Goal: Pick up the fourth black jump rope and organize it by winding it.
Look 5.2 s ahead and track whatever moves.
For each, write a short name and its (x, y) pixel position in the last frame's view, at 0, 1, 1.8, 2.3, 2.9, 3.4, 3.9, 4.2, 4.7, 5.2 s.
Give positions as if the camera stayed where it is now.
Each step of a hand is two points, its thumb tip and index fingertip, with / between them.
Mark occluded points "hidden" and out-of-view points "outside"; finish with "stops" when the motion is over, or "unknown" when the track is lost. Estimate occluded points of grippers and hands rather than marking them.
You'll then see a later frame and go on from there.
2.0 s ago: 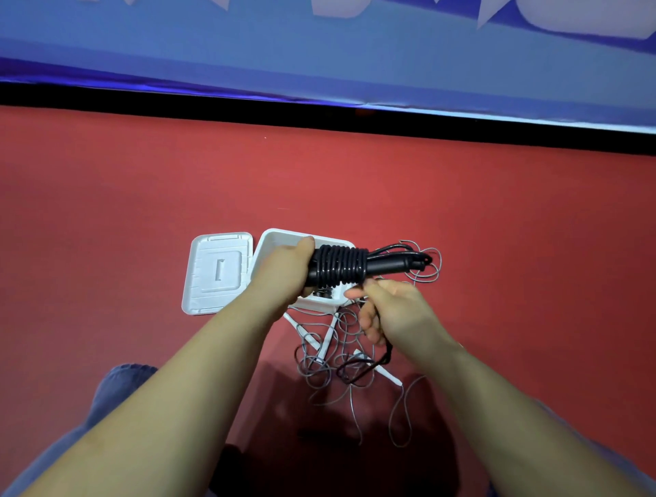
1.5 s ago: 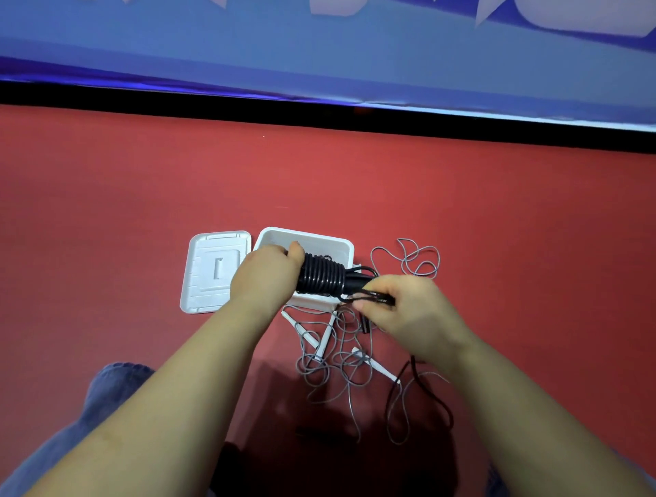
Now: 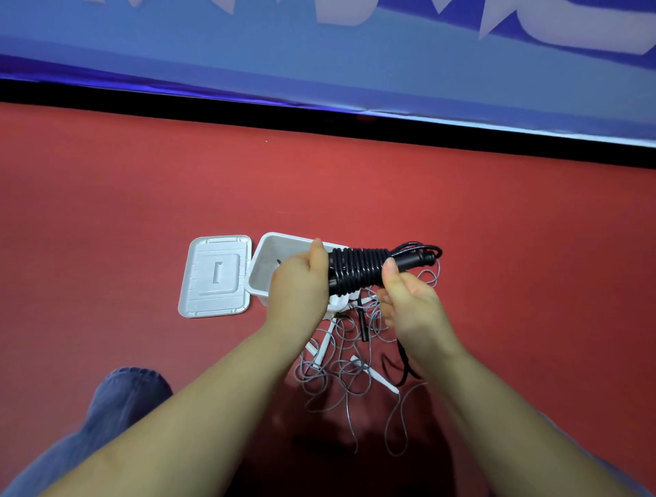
black jump rope: (359, 268) (358, 285) (351, 319) (372, 327) (355, 271) (350, 305) (371, 317) (369, 300) (360, 284) (361, 292)
left hand: (316, 236)/(319, 280) (385, 316)/(372, 288) (349, 331)/(362, 303) (353, 338)/(385, 308) (366, 293)/(362, 252) (342, 327)/(354, 289) (356, 335)/(382, 296) (373, 332)/(388, 285) (375, 312)/(369, 276) (388, 326)/(370, 296)
right hand: (383, 259)/(367, 283) (366, 275)/(364, 302) (361, 313)/(366, 314) (380, 306)/(412, 335) (389, 276)/(376, 302) (370, 298)/(374, 301) (390, 291)/(410, 326) (401, 285)/(409, 299) (385, 260)/(381, 280) (390, 259)/(392, 289)

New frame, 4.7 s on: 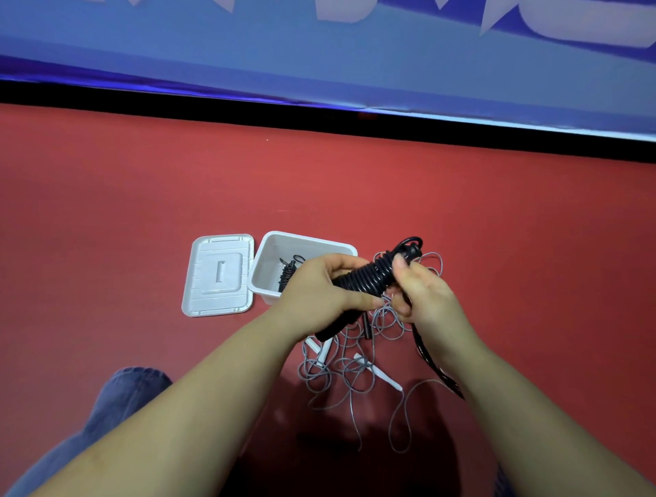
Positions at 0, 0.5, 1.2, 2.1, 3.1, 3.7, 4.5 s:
black jump rope: (364, 282) (365, 291) (368, 279) (367, 341) (363, 280) (368, 297) (346, 301)
left hand: (379, 310)/(373, 274) (392, 324)/(374, 294) (390, 310)/(381, 297) (343, 343)/(362, 331) (384, 316)/(369, 300) (396, 278)/(396, 294) (374, 257)/(371, 271)
right hand: (388, 258)/(385, 278) (393, 257)/(396, 287) (401, 244)/(385, 274) (362, 327)/(373, 323) (364, 273)/(366, 280) (380, 265)/(403, 299) (385, 274)/(380, 272)

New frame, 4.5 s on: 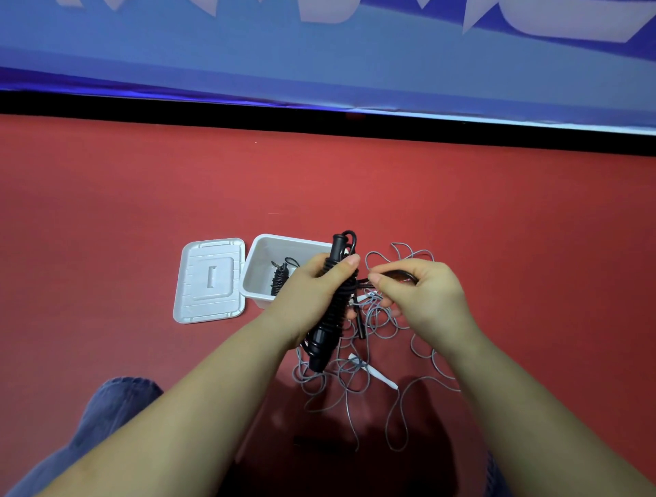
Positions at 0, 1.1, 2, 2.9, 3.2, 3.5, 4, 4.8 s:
black jump rope: (333, 302) (335, 292) (345, 285) (348, 299) (353, 311) (358, 318) stops
left hand: (360, 257)/(358, 271) (365, 277)/(346, 279) (372, 283)/(346, 279) (353, 244)/(376, 268) (363, 255)/(371, 255) (351, 252)/(370, 257) (350, 256)/(359, 255) (361, 258)/(375, 247)
right hand: (372, 274)/(367, 272) (353, 279)/(367, 255) (352, 275)/(361, 272) (366, 265)/(366, 252) (362, 266)/(354, 254) (362, 268)/(357, 258) (354, 277)/(358, 257) (357, 274)/(378, 256)

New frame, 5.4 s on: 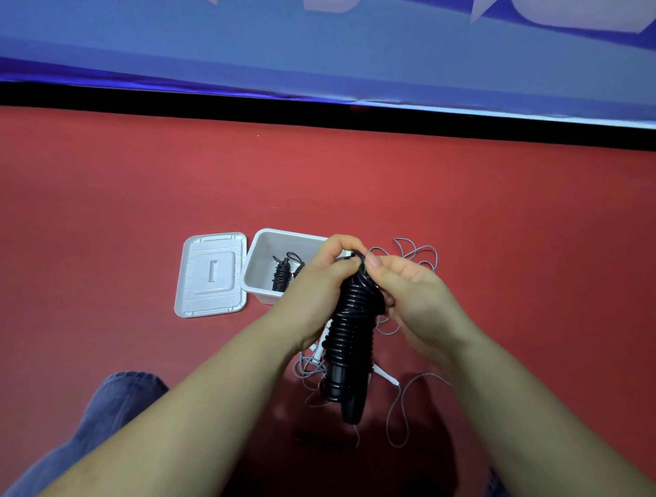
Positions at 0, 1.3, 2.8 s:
black jump rope: (352, 333) (337, 282) (327, 322)
left hand: (361, 262)/(371, 257) (362, 284)/(347, 261) (334, 235)/(345, 285)
right hand: (362, 259)/(353, 269) (347, 271)/(335, 278) (330, 306)/(337, 303)

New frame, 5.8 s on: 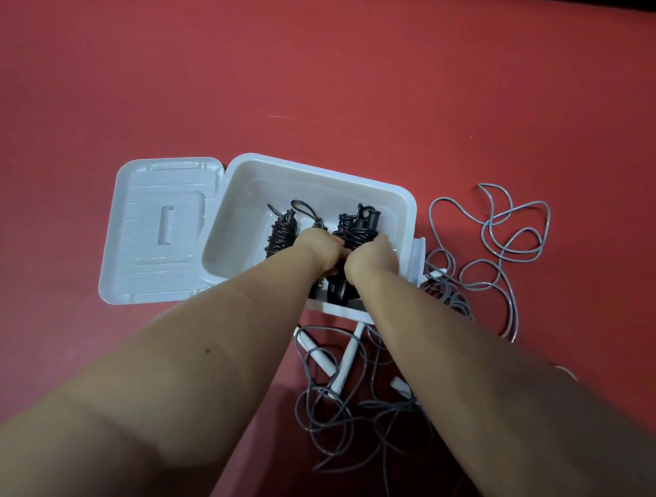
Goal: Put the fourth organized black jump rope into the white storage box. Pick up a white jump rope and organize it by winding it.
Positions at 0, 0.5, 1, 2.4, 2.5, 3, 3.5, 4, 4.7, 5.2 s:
black jump rope: (355, 241) (378, 288) (408, 356) stops
white jump rope with gray cord: (315, 351) (315, 351) (315, 351) (255, 450) (328, 443) hidden hidden hidden hidden hidden
left hand: (343, 254)/(349, 247) (341, 276)/(345, 264) (298, 393)/(300, 358) (316, 387)/(305, 364) (376, 491)/(347, 436) unknown

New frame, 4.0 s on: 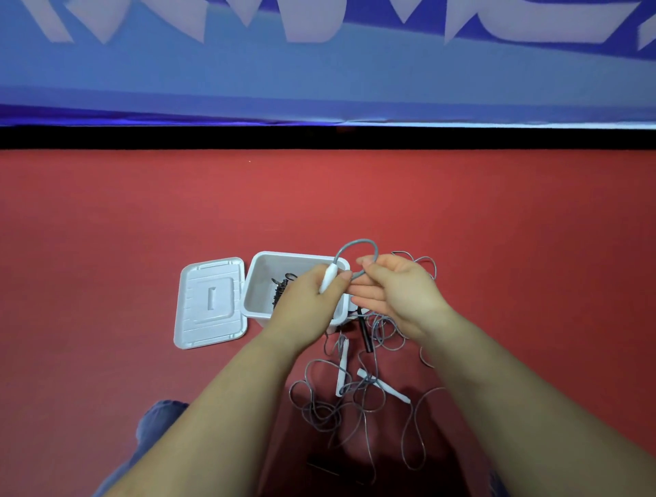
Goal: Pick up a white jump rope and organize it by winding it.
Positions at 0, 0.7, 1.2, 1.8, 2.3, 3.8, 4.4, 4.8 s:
white jump rope with gray cord: (328, 281) (325, 282) (307, 317) (316, 316) (317, 321) (313, 307) (325, 314) (319, 308)
left hand: (348, 271)/(347, 289) (347, 279)/(345, 299) (329, 256)/(340, 270) (342, 263)/(352, 280) (332, 273)/(343, 280) (310, 257)/(322, 262) (346, 280)/(354, 290) (319, 260)/(331, 266)
right hand: (360, 260)/(354, 267) (401, 232)/(397, 232) (325, 329)/(334, 331) (367, 250)/(358, 253) (361, 286)/(353, 280) (353, 315)/(360, 321) (370, 241)/(363, 246) (353, 316)/(352, 308)

